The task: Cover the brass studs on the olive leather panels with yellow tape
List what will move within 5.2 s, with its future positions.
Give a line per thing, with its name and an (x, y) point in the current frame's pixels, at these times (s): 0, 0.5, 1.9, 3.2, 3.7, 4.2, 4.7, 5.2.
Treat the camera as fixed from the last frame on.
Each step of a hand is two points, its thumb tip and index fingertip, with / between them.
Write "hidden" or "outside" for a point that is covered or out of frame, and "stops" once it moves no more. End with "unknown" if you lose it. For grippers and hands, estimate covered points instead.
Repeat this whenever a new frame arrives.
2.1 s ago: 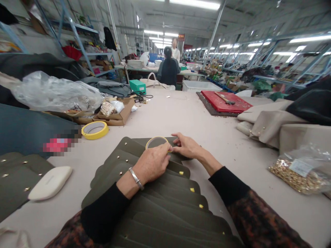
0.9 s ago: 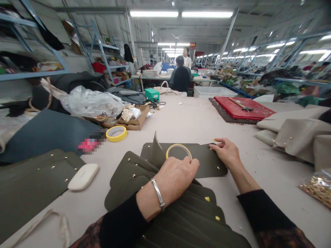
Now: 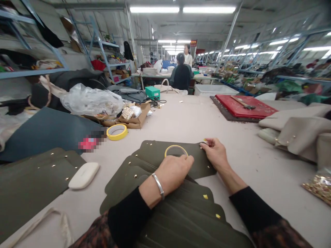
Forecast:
thin yellow tape roll: (176, 154) (171, 156) (176, 157) (177, 157) (180, 160) (185, 164) (183, 164) (186, 165)
single olive leather panel: (178, 158) (170, 150) stops
left hand: (183, 166)/(188, 166) (181, 165)/(183, 161) (186, 167)/(188, 166) (183, 175)/(190, 167) (182, 170)/(190, 166) (192, 169)/(198, 166) (191, 172)/(197, 158) (194, 173)/(199, 167)
right hand: (202, 144)/(205, 142) (220, 161)/(219, 164) (213, 176)/(211, 182) (197, 179)/(196, 185) (198, 172)/(198, 176) (214, 163)/(212, 168) (201, 176)/(194, 174) (203, 174)/(198, 176)

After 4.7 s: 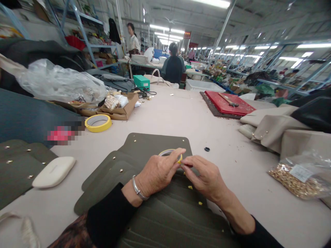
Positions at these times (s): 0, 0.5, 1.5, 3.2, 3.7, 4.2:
left hand: (178, 165)/(184, 151) (181, 166)/(186, 160) (174, 164)/(176, 166) (178, 160)/(183, 154) (180, 166)/(185, 159) (185, 172)/(185, 169)
right hand: (187, 168)/(181, 166) (189, 166)/(185, 168) (197, 162)/(198, 167) (197, 160)/(193, 159) (187, 169)/(183, 169) (182, 155)/(181, 158)

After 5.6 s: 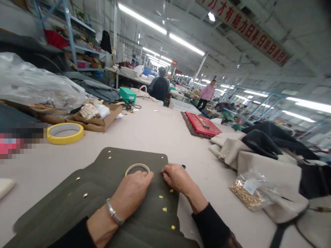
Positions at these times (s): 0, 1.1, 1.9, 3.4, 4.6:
thin yellow tape roll: (138, 172) (145, 170) (142, 164) (136, 170) outside
left hand: (148, 180)/(150, 183) (154, 176)/(158, 165) (151, 172)/(152, 175) (149, 178)/(149, 179) outside/(23, 194)
right hand: (166, 172)/(163, 175) (161, 175)/(156, 172) (157, 171)/(156, 175) (166, 159)/(164, 162) (140, 164)/(143, 155)

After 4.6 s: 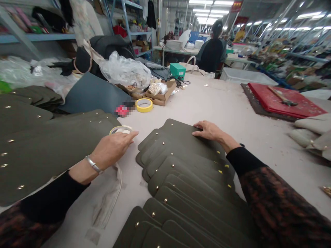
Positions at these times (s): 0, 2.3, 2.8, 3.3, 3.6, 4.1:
stack of olive leather panels: (186, 189) hidden hidden (197, 216) (194, 188) (198, 185)

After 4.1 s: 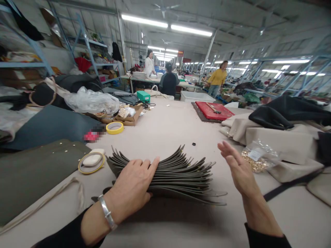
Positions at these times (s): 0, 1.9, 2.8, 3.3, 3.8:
stack of olive leather panels: (163, 178) (153, 170) (158, 179) (151, 161) (156, 137)
left hand: (148, 190)/(159, 160) (167, 187)/(173, 160) (166, 187)/(167, 169) (163, 157)/(158, 136) (140, 128)/(134, 121)
right hand: (220, 157)/(217, 144) (192, 140)/(186, 140) (224, 160)/(221, 157) (166, 187)/(169, 165) (163, 141)/(159, 128)

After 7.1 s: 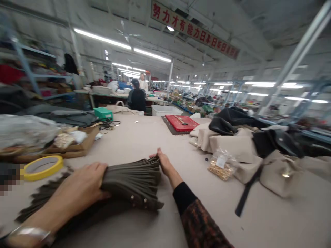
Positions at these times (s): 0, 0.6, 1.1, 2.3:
stack of olive leather panels: (106, 187) (123, 182) (125, 190) (130, 206)
left hand: (108, 192)/(109, 172) (119, 189)/(124, 156) (124, 200)/(129, 162) outside
right hand: (159, 148)/(149, 157) (158, 155)/(151, 158) (160, 154)/(157, 153) (165, 194)/(167, 187)

